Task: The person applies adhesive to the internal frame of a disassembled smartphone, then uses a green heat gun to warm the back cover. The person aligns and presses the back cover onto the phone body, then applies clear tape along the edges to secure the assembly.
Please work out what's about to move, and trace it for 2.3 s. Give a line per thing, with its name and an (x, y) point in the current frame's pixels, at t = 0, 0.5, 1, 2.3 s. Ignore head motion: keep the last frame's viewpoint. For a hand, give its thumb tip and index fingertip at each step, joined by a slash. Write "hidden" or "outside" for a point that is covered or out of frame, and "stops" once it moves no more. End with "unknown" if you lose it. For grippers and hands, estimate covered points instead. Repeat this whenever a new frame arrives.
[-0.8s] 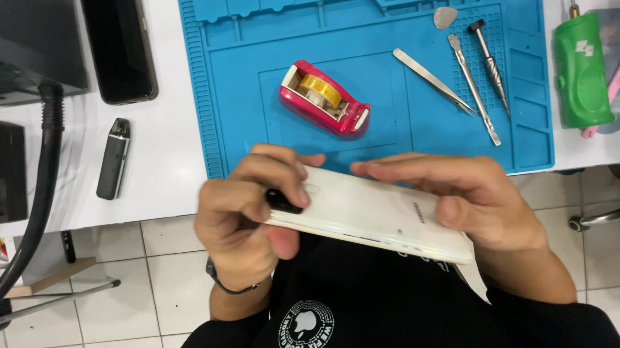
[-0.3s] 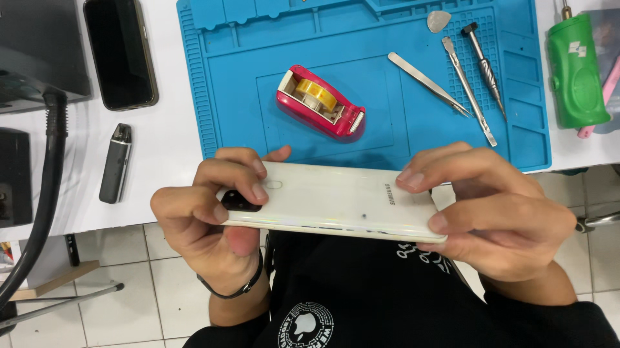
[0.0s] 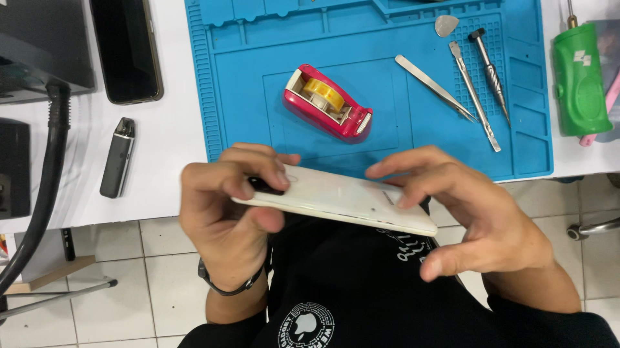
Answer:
white Samsung smartphone: (334, 199) (368, 178) (416, 140) (358, 108)
pink tape dispenser: (327, 102) (327, 102) (327, 100) (179, 100)
left hand: (270, 227)/(242, 197) (303, 154)/(306, 118) (363, 150)/(312, 68) (233, 305)/(258, 235)
right hand: (426, 280)/(404, 212) (415, 180)/(340, 163) (470, 138)/(382, 132) (366, 107)/(385, 61)

